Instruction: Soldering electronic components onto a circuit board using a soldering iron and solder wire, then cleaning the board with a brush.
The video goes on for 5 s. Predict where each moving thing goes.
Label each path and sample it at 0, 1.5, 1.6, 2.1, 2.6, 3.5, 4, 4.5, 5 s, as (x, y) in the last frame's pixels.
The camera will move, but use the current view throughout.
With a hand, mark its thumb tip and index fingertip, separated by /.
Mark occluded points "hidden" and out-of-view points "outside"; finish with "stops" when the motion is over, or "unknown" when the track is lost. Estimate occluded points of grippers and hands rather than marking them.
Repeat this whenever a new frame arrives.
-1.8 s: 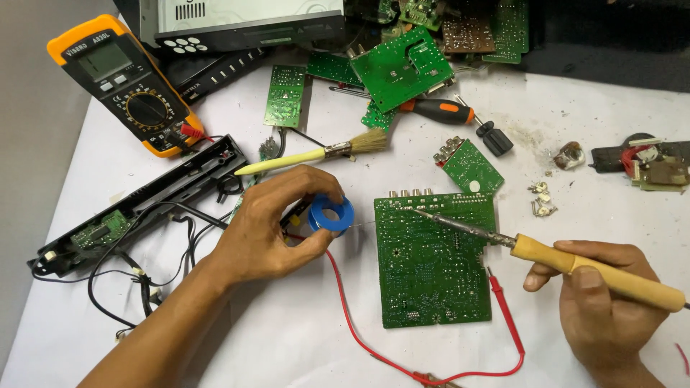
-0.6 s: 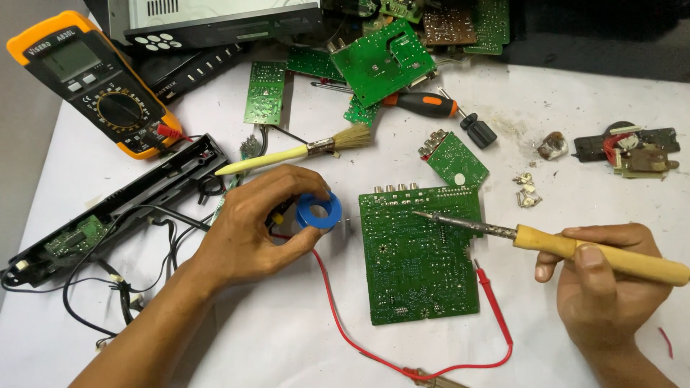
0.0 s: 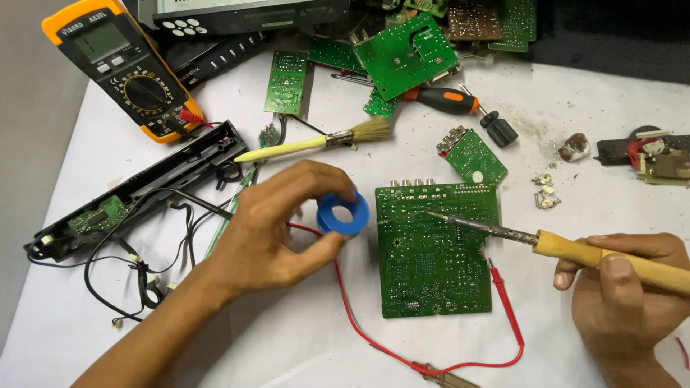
soldering iron with wooden handle: (563, 248) (554, 258) (555, 260) (547, 265) stops
blue solder wire spool: (343, 212) (353, 233) (353, 233) (350, 225) stops
left hand: (343, 226)/(351, 199) (352, 249)/(363, 226) (347, 248)/(361, 226) (347, 238)/(355, 219) (345, 239)/(357, 219) (348, 239)/(356, 220) (348, 239)/(356, 220) (351, 240)/(358, 219) (345, 239)/(356, 217)
right hand: (608, 257)/(599, 252) (598, 264)/(591, 262) (598, 265)/(592, 262) (588, 270)/(584, 262) (581, 268)/(579, 264) stops

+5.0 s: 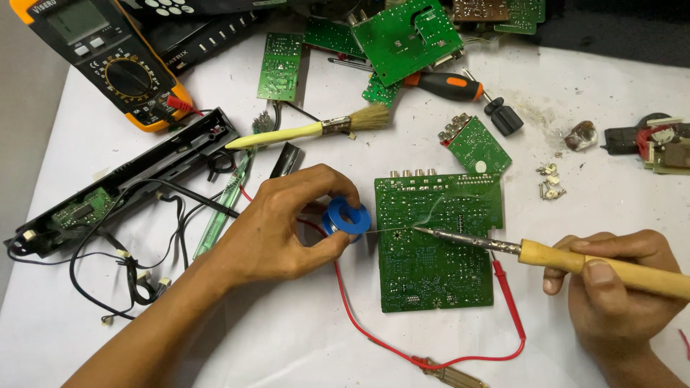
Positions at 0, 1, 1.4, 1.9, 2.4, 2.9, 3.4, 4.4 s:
soldering iron with wooden handle: (549, 257) (548, 256) (546, 256) (549, 256) (548, 256) (548, 256) (558, 252) outside
right hand: (590, 258)/(587, 254) (588, 262)/(585, 253) (588, 259)/(588, 253) (590, 259)/(588, 253) (590, 258)/(586, 253) (590, 260)/(589, 253) (608, 256)/(599, 253) outside

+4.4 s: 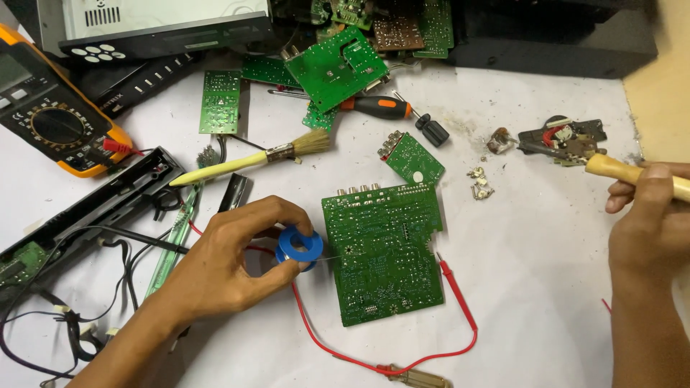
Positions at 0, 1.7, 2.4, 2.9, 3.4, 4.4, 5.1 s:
soldering iron with wooden handle: (615, 169) (571, 182) (497, 243) (489, 247) stops
right hand: (662, 171)/(644, 173) (616, 192)/(597, 190) (521, 235)/(519, 235) (510, 238)/(511, 239) stops

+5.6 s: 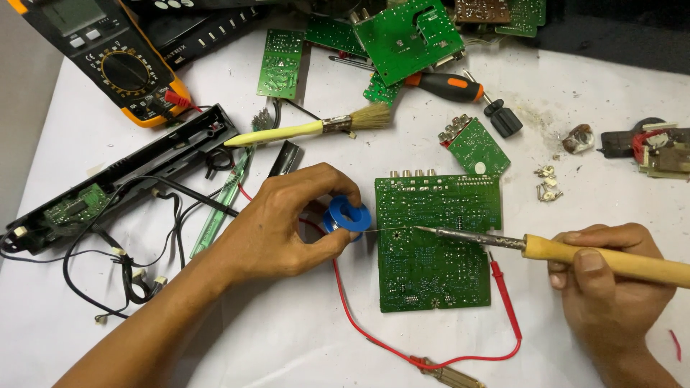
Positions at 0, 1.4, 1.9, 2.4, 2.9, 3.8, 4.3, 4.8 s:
soldering iron with wooden handle: (552, 250) (548, 252) (541, 253) stops
right hand: (584, 247)/(579, 245) (577, 248)/(574, 245) (569, 252)/(565, 246) (564, 252)/(563, 245) (565, 253)/(564, 246) (565, 251)/(563, 245) (567, 252)/(564, 244) (574, 255)/(569, 250)

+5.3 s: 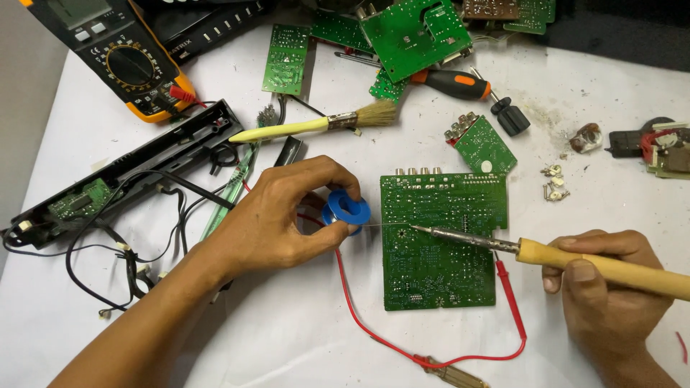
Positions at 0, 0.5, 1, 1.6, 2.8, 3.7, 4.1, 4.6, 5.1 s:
soldering iron with wooden handle: (547, 255) (545, 253) (545, 253) (548, 251) (549, 249) (542, 249) (548, 248) (628, 225) (632, 198)
blue solder wire spool: (347, 209) (348, 209) (348, 209) (348, 209) (346, 204) (346, 205) (344, 202) (346, 205) (444, 360)
left hand: (349, 224)/(355, 203) (349, 225)/(355, 205) (349, 225)/(356, 204) (348, 225)/(356, 204) (349, 221)/(353, 200) (348, 221)/(353, 199) (346, 219)/(351, 197) (348, 222)/(353, 201) (437, 379)/(458, 358)
right hand: (578, 258)/(574, 251) (574, 252)/(570, 245) (573, 252)/(571, 245) (579, 251)/(577, 246) (580, 251)/(575, 243) (571, 248)/(568, 243) (579, 244)/(575, 243) outside/(664, 223) outside/(658, 196)

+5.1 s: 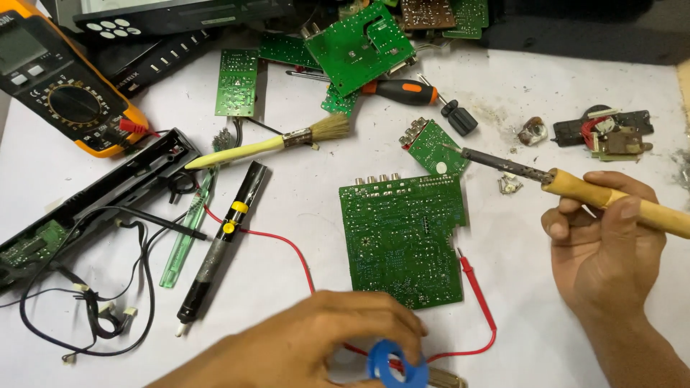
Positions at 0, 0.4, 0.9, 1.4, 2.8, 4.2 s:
soldering iron with wooden handle: (571, 186) (576, 183) (579, 181) (566, 189) (536, 262) (510, 273)
blue solder wire spool: (397, 365) (450, 365) (405, 307) (315, 199) (329, 225) (330, 241)
large green circuit board with notched edge: (403, 244) (405, 245) (373, 194) stops
left hand: (386, 386)/(413, 361) (449, 384)/(454, 366) (403, 321)/(418, 298) (325, 212)/(298, 179) (333, 242)/(288, 202) (335, 257)/(290, 223)
right hand: (631, 197)/(595, 182) (635, 192)/(599, 179) (638, 192)/(603, 178) (624, 188)/(588, 184) (568, 264)/(573, 267) (531, 269)/(549, 276)

